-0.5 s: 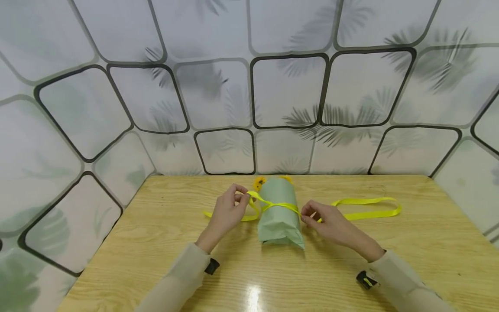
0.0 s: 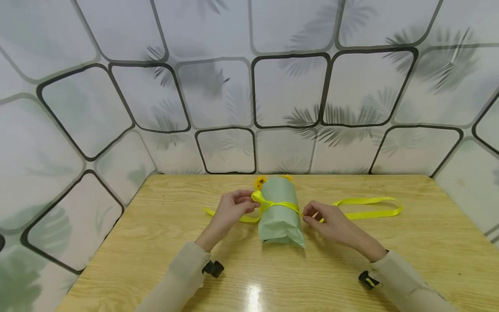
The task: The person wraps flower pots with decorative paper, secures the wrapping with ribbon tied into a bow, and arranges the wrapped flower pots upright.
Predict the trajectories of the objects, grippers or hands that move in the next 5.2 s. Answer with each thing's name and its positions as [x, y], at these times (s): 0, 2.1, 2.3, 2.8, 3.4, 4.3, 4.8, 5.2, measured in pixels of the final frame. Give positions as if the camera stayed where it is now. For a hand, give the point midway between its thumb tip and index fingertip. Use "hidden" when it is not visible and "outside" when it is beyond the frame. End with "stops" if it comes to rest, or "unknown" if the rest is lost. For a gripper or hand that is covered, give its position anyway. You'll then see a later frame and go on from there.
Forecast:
yellow ribbon: [279, 204] [280, 203] [279, 203] [280, 203] [279, 204] [278, 204] [273, 200] [267, 203]
right hand: [304, 218] [394, 203] [390, 199] [368, 171] [311, 176] [275, 184] [275, 194] [270, 199]

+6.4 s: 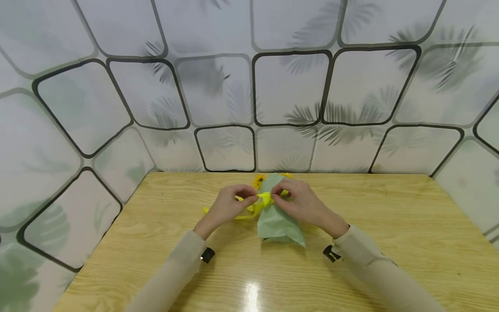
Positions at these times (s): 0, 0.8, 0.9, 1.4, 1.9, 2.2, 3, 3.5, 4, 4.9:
yellow ribbon: [266, 199] [269, 197] [269, 197] [268, 195] [272, 192] [272, 192] stops
left hand: [257, 198] [196, 205] [190, 202] [215, 199] [263, 190] [262, 194] [269, 198] [270, 194] [268, 193] [267, 192]
right hand: [272, 197] [281, 188] [283, 187] [283, 184] [280, 185] [279, 185] [277, 184] [274, 186] [275, 188] [280, 192]

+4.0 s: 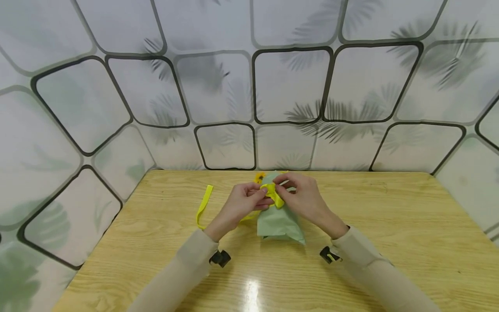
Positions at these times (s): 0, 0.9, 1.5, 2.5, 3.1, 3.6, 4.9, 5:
left hand: [268, 192] [267, 190] [263, 190] [256, 195] [257, 196] [254, 198] [252, 216] [251, 217]
right hand: [275, 186] [280, 191] [281, 191] [289, 188] [291, 186] [299, 187] [301, 192] [301, 192]

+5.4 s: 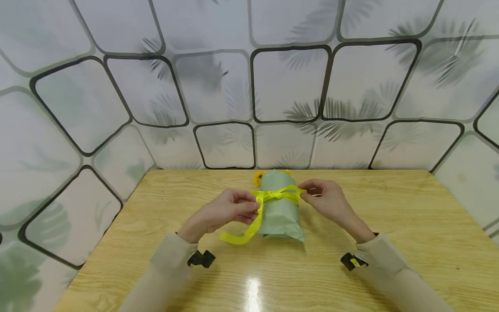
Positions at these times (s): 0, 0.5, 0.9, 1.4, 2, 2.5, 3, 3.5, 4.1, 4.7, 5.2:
left hand: [258, 207] [288, 210] [298, 225] [256, 188] [260, 197] [259, 198] [259, 194] [261, 197] [259, 206] stops
right hand: [300, 192] [300, 191] [298, 191] [298, 195] [295, 193] [305, 209] [309, 196] [296, 192] [303, 203] [308, 208] [309, 211]

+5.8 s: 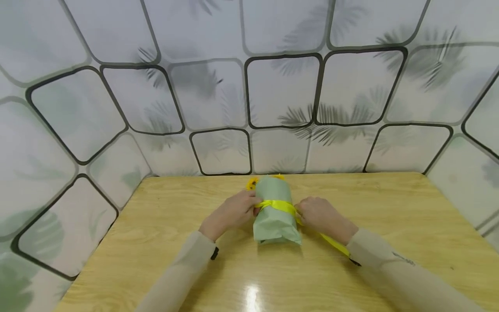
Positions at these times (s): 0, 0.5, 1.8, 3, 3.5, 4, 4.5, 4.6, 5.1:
yellow ribbon: [274, 204] [275, 203] [273, 202] [273, 202] [272, 207] [271, 211] [270, 219] stops
green paper-wrapped pot of yellow flowers: [274, 210] [274, 210] [274, 210] [274, 208] [273, 188] [273, 189] [275, 196] stops
left hand: [255, 209] [257, 205] [253, 212] [263, 213] [264, 197] [263, 197] [262, 203] stops
right hand: [302, 213] [310, 196] [294, 206] [289, 207] [287, 194] [287, 195] [288, 201] stops

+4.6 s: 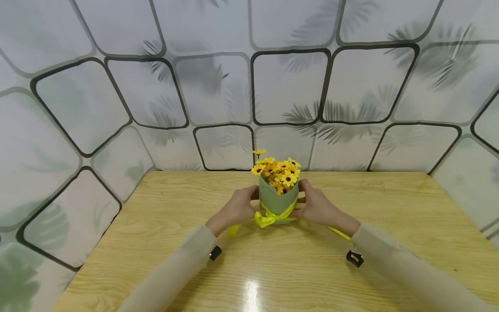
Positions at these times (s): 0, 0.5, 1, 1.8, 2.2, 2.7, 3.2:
left hand: [265, 201] [266, 202] [265, 196] [254, 214] [257, 216] [259, 205] unknown
right hand: [291, 200] [289, 198] [288, 193] [304, 200] [315, 217] [312, 214] unknown

